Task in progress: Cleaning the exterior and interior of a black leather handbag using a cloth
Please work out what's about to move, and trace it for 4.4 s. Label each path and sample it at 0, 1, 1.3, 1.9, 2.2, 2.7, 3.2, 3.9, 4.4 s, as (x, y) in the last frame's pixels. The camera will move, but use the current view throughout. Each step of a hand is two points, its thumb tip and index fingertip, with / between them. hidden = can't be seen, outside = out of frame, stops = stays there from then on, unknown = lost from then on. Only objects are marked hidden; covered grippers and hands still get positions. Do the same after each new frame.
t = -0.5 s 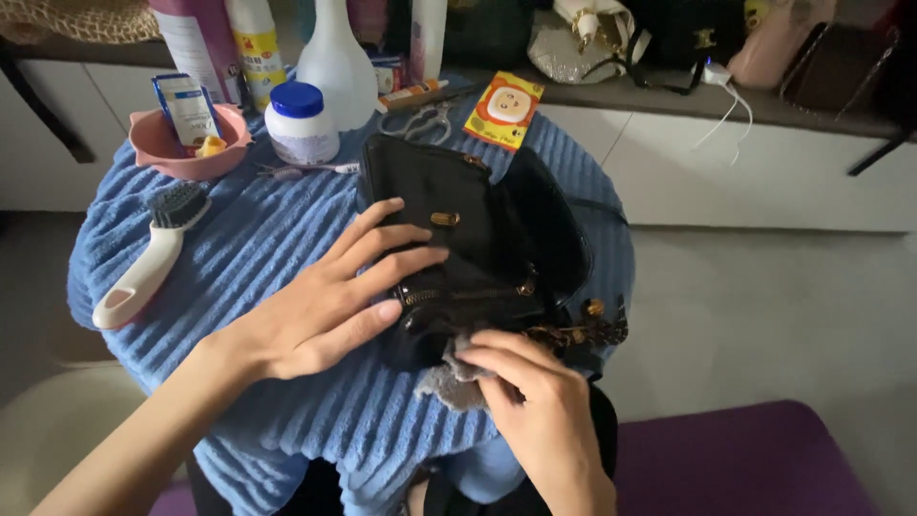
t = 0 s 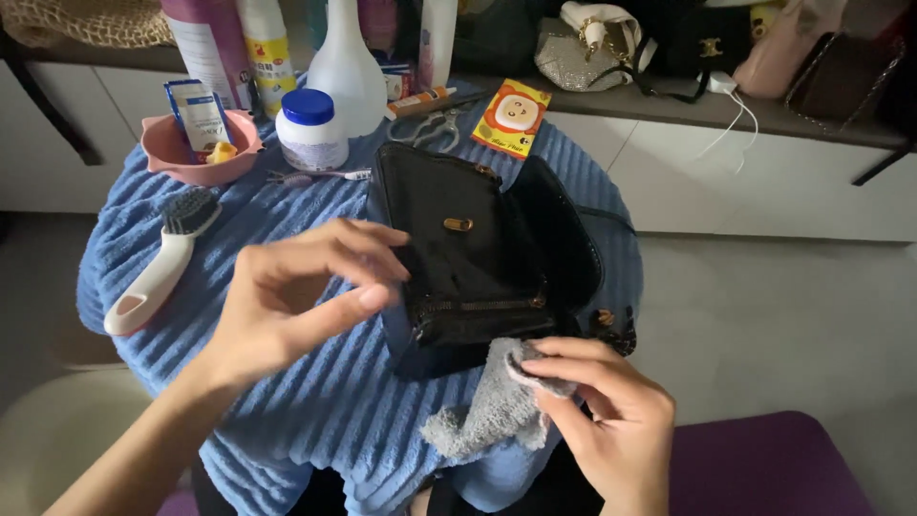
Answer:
gray cleaning cloth: (499, 401) (501, 397) (546, 386) (447, 382) (487, 353) (440, 377) (425, 385) (489, 372) (529, 368)
left hand: (383, 300)/(387, 302) (421, 282)/(420, 300) (350, 350)/(308, 363) (377, 307)/(427, 272) (369, 330)/(403, 238) (360, 285)/(403, 240) (389, 334)/(432, 281) (427, 376)/(438, 280) (444, 268)/(438, 250)
right hand: (529, 384)/(529, 366) (533, 383)/(539, 364) (593, 371)/(607, 356) (430, 402)/(410, 403) (513, 357)/(482, 366) (430, 420)/(398, 402) (409, 405)/(396, 387) (510, 389)/(474, 390) (539, 376)/(514, 359)

